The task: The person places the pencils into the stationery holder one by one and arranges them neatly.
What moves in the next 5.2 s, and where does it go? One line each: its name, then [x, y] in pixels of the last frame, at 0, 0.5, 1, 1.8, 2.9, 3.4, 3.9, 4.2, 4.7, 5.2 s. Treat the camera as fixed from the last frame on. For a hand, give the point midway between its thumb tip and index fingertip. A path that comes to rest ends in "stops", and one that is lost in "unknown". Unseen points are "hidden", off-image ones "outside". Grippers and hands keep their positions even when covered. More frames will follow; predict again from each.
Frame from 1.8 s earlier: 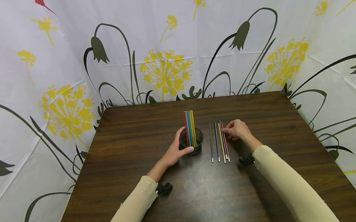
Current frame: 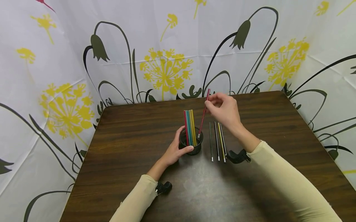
red pencil: [204, 115] [194, 130] stops
right hand: [200, 103] [188, 121] [188, 125] [186, 123] [193, 116] [213, 124] [213, 129] [214, 129] [218, 131] [218, 123]

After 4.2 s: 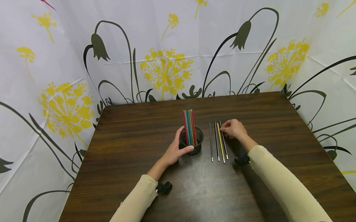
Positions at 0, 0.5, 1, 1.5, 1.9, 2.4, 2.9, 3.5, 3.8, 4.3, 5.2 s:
dark navy pencil: [224, 140] [229, 143] [228, 136] [212, 114] [198, 125] [193, 132] [192, 131] stops
right hand: [215, 129] [218, 131] [218, 123] [207, 102] [192, 114] [185, 125] [185, 124] [184, 122] [184, 121] [184, 122] [201, 115]

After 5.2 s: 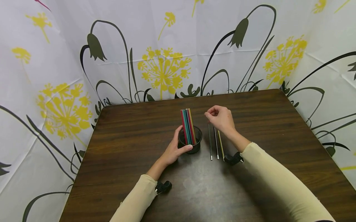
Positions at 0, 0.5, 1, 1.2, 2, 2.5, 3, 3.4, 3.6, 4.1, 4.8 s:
yellow pencil: [221, 142] [221, 142] [221, 143] [224, 144] [216, 126] [201, 117] [192, 127] [189, 130] stops
right hand: [199, 114] [211, 126] [212, 130] [213, 131] [208, 112] [195, 104] [183, 118] [181, 123] [181, 124] [181, 123] [180, 120]

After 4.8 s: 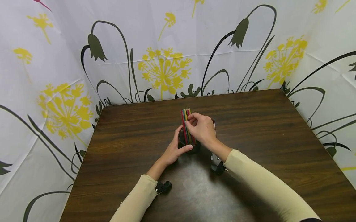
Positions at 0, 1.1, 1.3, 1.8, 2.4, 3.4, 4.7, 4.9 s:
dark blue pencil: [215, 129] [215, 129] [215, 129] [215, 129] [216, 140] [219, 139] [197, 121] [196, 126]
right hand: [180, 120] [180, 121] [185, 117] [204, 117] [207, 128] [210, 127] [190, 111] [189, 116]

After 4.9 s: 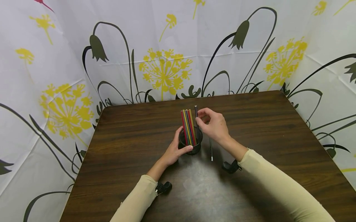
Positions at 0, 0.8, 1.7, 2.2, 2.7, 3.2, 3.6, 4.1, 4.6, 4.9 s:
dark green pencil: [211, 147] [211, 147] [211, 147] [211, 147] [211, 147] [211, 147] [211, 141] [216, 140] [217, 138] [217, 128]
right hand: [190, 117] [189, 123] [187, 120] [186, 120] [190, 117] [205, 129] [202, 131] [204, 131] [206, 128] [205, 117]

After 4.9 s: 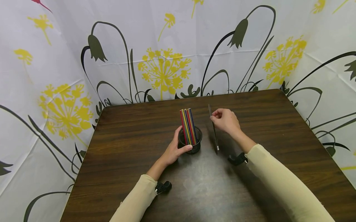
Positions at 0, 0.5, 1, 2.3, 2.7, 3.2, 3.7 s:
dark green pencil: [214, 127] [207, 115] [200, 125] [194, 131] stops
right hand: [204, 117] [199, 105] [191, 115] [187, 125] stops

